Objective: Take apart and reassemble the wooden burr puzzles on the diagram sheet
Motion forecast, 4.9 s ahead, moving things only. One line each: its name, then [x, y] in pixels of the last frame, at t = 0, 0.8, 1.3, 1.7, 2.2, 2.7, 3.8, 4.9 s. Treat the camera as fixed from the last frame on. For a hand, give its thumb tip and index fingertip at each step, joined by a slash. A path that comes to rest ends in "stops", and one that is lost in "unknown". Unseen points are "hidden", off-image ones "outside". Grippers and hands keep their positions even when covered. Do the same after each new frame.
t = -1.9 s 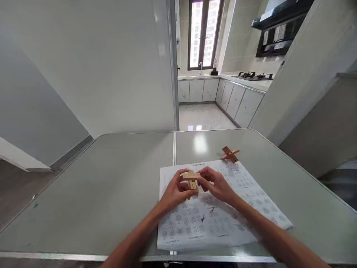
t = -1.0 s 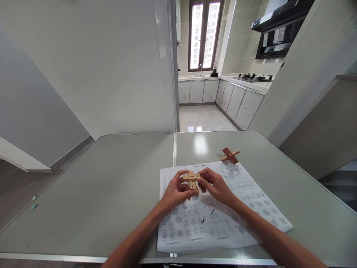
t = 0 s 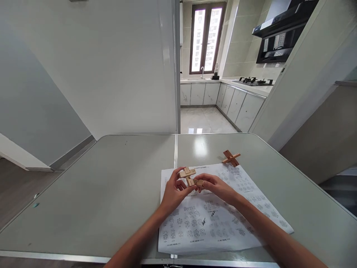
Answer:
light wooden burr puzzle: [188, 176] [199, 189] [193, 183] [195, 185] [198, 171] [219, 162] stops
left hand: [196, 187]/[186, 169] [204, 207]/[202, 182] [202, 195]/[195, 174] [202, 199]/[197, 177] [196, 186]/[190, 168] [193, 183]/[190, 179] [163, 163]/[163, 164] [166, 168]/[166, 164]
right hand: [200, 182]/[194, 182] [202, 192]/[198, 183] [200, 180]/[197, 182] [202, 180]/[205, 191] [205, 170]/[206, 183] [217, 163]/[219, 164] [201, 173]/[203, 179] [233, 153]/[231, 160]

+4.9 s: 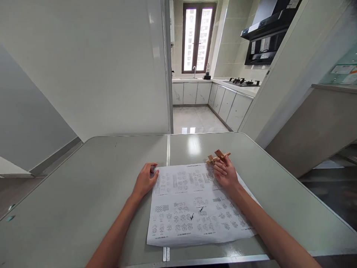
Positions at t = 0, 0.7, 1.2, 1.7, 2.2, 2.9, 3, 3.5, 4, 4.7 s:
brown wooden cross puzzle: [221, 156] [223, 155] [223, 154] [223, 156] [226, 154] [186, 181] [186, 183] [184, 184] [182, 181] [183, 184]
left hand: [158, 170]/[158, 166] [155, 169]/[153, 166] [154, 168]/[153, 167] [154, 165]/[152, 167] [152, 164]/[151, 166] [186, 199]/[183, 167] [186, 203]/[184, 167] [188, 202]/[184, 173] [187, 197]/[179, 170] [189, 202]/[185, 173]
right hand: [224, 153]/[222, 160] [226, 152]/[222, 160] [225, 153]/[224, 160] [224, 153]/[222, 159] [222, 154]/[218, 162] [188, 187]/[194, 195] [188, 190]/[192, 197] [187, 188]/[188, 194] [188, 185]/[185, 182] [190, 182]/[195, 193]

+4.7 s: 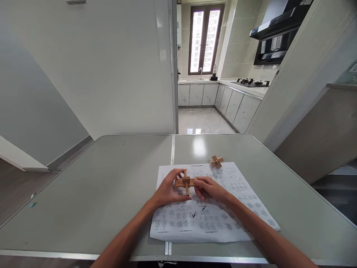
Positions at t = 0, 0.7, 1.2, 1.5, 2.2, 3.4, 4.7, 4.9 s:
brown wooden cross puzzle: [186, 182] [186, 182] [187, 181] [187, 180] [186, 177] [191, 167] [187, 174] [186, 179]
brown notched wooden slat: hidden hidden hidden hidden hidden [178, 176] [166, 171] [162, 176]
brown slotted wooden slat: hidden hidden hidden hidden hidden [191, 167] [186, 175] [184, 180]
left hand: [191, 200]/[188, 172] [190, 199]/[186, 172] [191, 198]/[187, 171] [192, 197]/[186, 171] [190, 193]/[187, 169] [181, 176]/[182, 176] [170, 170]/[169, 168] [187, 195]/[182, 167]
right hand: [193, 180]/[198, 191] [195, 180]/[200, 190] [196, 177]/[202, 188] [196, 176]/[201, 187] [196, 175]/[200, 186] [201, 168]/[203, 178] [196, 173]/[200, 184] [195, 177]/[199, 188]

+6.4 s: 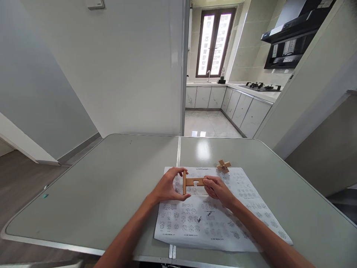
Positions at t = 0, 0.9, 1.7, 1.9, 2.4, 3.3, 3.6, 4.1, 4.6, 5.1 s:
light wooden burr puzzle: [224, 166] [224, 166] [224, 166] [224, 166] [224, 166] [224, 166] [224, 166] [224, 166] [222, 165] [191, 183]
brown wooden cross puzzle: [195, 182] [192, 185] [192, 187] [192, 186] [189, 186] [175, 181] [175, 181] [176, 178] [176, 177] [171, 180]
brown slotted wooden slat: [185, 183] [163, 167] [166, 165] [167, 168] [168, 171] [167, 172] [167, 172] [170, 172] [170, 171] [165, 174]
left hand: [189, 197]/[189, 174] [174, 171]/[163, 161] [163, 162]/[163, 166] [166, 165]/[164, 168] [168, 167]/[166, 171] [166, 167]/[167, 171] [172, 171]/[169, 170] [177, 183]/[175, 167] [178, 180]/[176, 167] [198, 194]/[194, 171]
right hand: [202, 179]/[210, 189] [199, 184]/[207, 194] [198, 186]/[207, 194] [197, 186]/[207, 194] [197, 184]/[203, 194] [173, 175]/[186, 182] [184, 171]/[193, 180] [232, 168]/[232, 166] [225, 162]/[224, 164] [197, 182]/[195, 179]

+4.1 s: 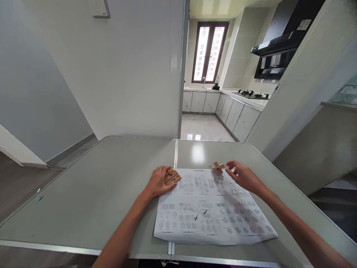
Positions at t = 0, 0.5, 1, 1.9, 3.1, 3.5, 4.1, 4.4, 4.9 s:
light wooden burr puzzle: [218, 167] [217, 166] [189, 183] [190, 182] [191, 184] [194, 186] [192, 184] [188, 180] [187, 179]
left hand: [175, 184]/[173, 169] [176, 181]/[175, 169] [196, 194]/[192, 172] [191, 191]/[192, 170] [194, 194]/[193, 175] [197, 199]/[196, 176] [196, 196]/[194, 175] [193, 189]/[190, 171] [193, 187]/[190, 171]
right hand: [226, 169]/[226, 168] [220, 164]/[219, 166] [195, 181]/[193, 179] [190, 186]/[188, 192] [190, 190]/[192, 192] unknown

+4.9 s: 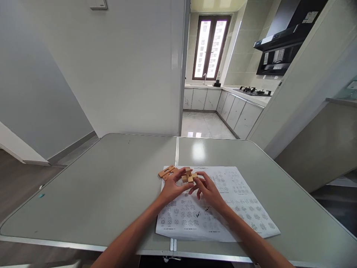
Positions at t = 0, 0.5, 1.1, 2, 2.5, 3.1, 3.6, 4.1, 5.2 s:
light wooden burr puzzle: [189, 176] [182, 170] [183, 170] [189, 174] [189, 174] [173, 165] [176, 167] [177, 169] [185, 182]
left hand: [194, 185]/[191, 169] [187, 175]/[186, 165] [184, 173]/[186, 165] [191, 183]/[188, 167] [192, 182]/[187, 167] [179, 168]/[172, 158] [181, 172]/[174, 161] [182, 174]/[175, 162] [186, 193]/[187, 173]
right hand: [195, 178]/[193, 177] [191, 184]/[190, 184] [190, 188]/[190, 186] [194, 181]/[190, 181] [195, 180]/[192, 179] [195, 179]/[195, 181] [193, 181]/[193, 183] [192, 182]/[192, 184] [193, 184]/[195, 181]

